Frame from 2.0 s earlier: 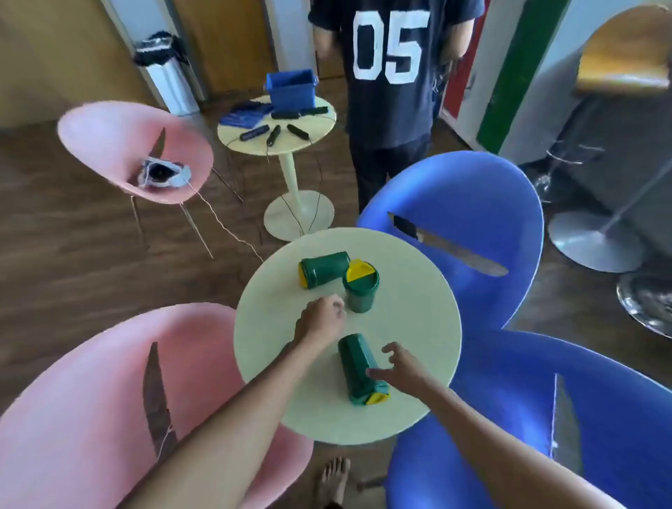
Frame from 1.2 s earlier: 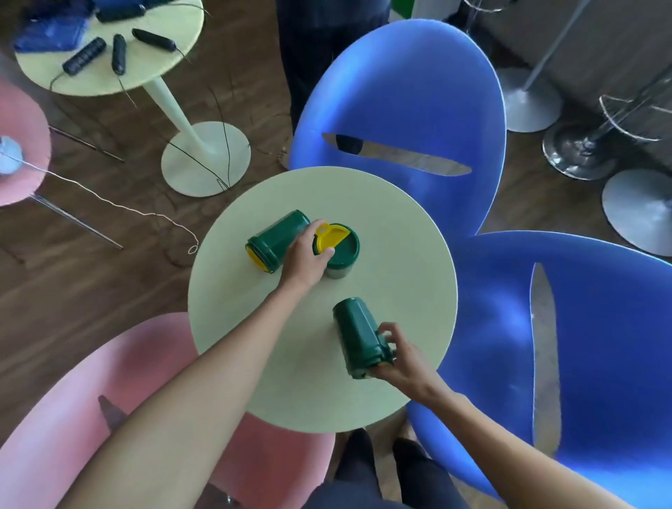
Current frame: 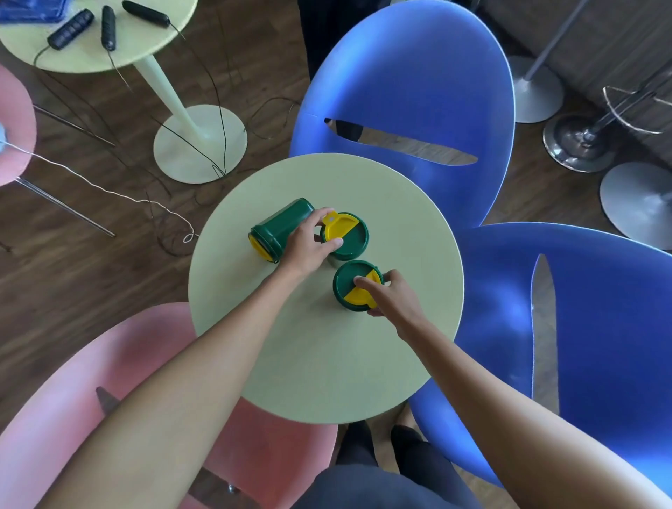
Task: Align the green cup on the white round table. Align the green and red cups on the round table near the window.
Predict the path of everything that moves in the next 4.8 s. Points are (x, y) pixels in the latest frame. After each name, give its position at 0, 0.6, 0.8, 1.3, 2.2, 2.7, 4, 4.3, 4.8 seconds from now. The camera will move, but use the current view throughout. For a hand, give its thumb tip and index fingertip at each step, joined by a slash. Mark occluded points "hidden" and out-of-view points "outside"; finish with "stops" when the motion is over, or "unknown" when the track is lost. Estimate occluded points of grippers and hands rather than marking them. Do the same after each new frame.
green cup with yellow lid flap: (358, 285) (356, 285) (356, 286) (356, 286) (355, 287) (355, 288) (437, 332) hidden hidden
green cup with yellow lid flap: (280, 229) (283, 229) (283, 227) (276, 248) (296, 263) (305, 267) (398, 323) hidden hidden
left hand: (340, 239)/(332, 210) (291, 263)/(245, 233) (285, 255)/(248, 232) (278, 273)/(262, 226) (296, 263)/(282, 242) (305, 266)/(293, 242) outside outside outside
right hand: (357, 276)/(375, 283) (353, 277)/(373, 280) (354, 278)/(373, 279) (353, 279)/(373, 279) (352, 279)/(374, 279) (353, 278)/(374, 278) outside outside outside

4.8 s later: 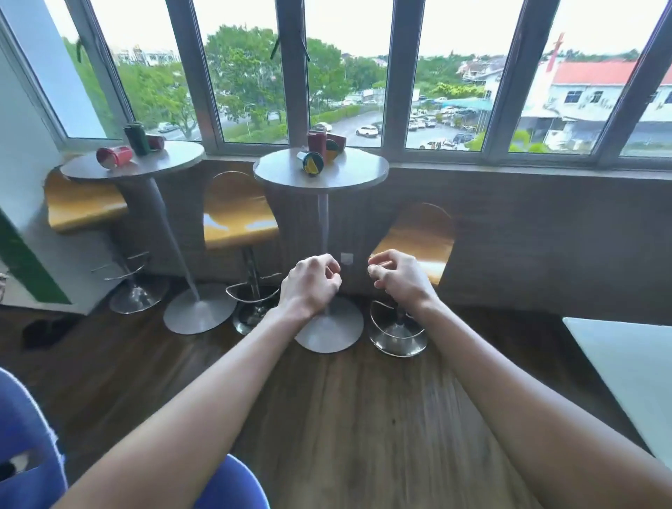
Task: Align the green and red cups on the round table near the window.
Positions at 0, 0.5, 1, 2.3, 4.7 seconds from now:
green cup with yellow lid flap: (312, 163) (312, 163) (312, 163) (309, 158) (305, 148)
red cup with white lid flap: (317, 143) (317, 143) (317, 143) (314, 138) (328, 152)
left hand: (336, 275)/(339, 272) (324, 178)/(326, 178) (309, 151)/(312, 148) (305, 166)/(314, 148) (307, 159)/(302, 149)
right hand: (370, 268)/(368, 265) (352, 172)/(350, 172) (330, 145)/(327, 143) (322, 144)/(317, 137) (316, 158)/(333, 151)

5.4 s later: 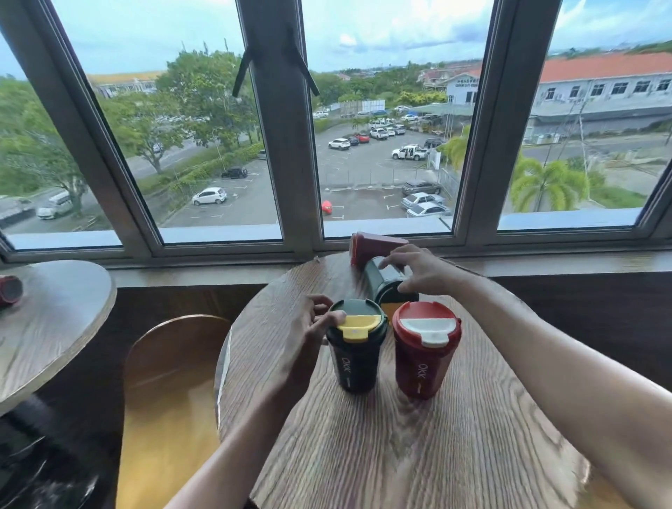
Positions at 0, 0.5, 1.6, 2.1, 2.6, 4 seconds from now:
green cup with yellow lid flap: (388, 285) (392, 292) (357, 283) stops
left hand: (344, 317)/(337, 303) (344, 315)/(339, 303) (344, 317)/(336, 307) (343, 316)/(337, 310) (343, 316)/(338, 309) (367, 250)/(353, 231)
right hand: (403, 290)/(378, 269) (403, 303)/(367, 290) (345, 270)/(364, 282) (351, 268)/(358, 272) (356, 282)/(358, 281) (413, 314)/(406, 300)

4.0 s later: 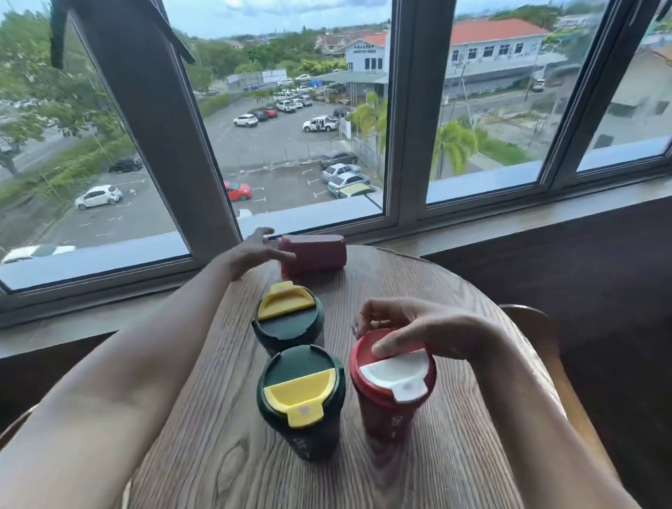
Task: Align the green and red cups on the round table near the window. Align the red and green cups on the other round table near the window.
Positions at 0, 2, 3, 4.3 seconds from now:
red cup with white lid flap: (392, 385) (389, 388) (380, 374) outside
red cup with white lid flap: (312, 256) (360, 305) (357, 310) (201, 458)
left hand: (298, 259)/(277, 235) (361, 295)/(374, 270) (358, 289)/(370, 267) outside
right hand: (374, 353)/(362, 334) (387, 359)/(397, 351) (376, 418)/(398, 335) outside

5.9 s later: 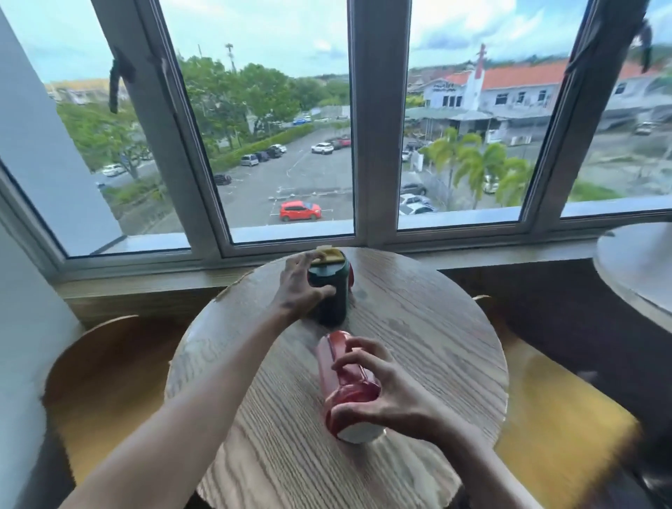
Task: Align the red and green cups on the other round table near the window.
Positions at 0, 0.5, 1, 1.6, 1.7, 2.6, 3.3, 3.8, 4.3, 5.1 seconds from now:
red cup with white lid flap: (348, 385) (350, 376) (362, 327) (364, 326) (363, 322) (351, 314) stops
red cup with white lid flap: (350, 276) (350, 276) (350, 276) (350, 276) (350, 276) (350, 276) (282, 271) (285, 309) (297, 318) (296, 319)
left hand: (333, 291)/(323, 259) (333, 292)/(325, 263) (334, 294)/(326, 263) (331, 296)/(327, 260) (332, 297)/(327, 259) (298, 285)/(290, 256) (299, 286)/(266, 255) (307, 304)/(264, 265) (328, 315)/(275, 277) (312, 351)/(292, 327)
right hand: (330, 416)/(328, 372) (343, 395)/(340, 340) (350, 295)/(360, 301) (364, 359)/(366, 308) (359, 353)/(366, 307) (380, 274)/(372, 266) (356, 289)/(353, 287) (355, 289)/(352, 285) (361, 305)/(365, 275) (349, 354)/(361, 317)

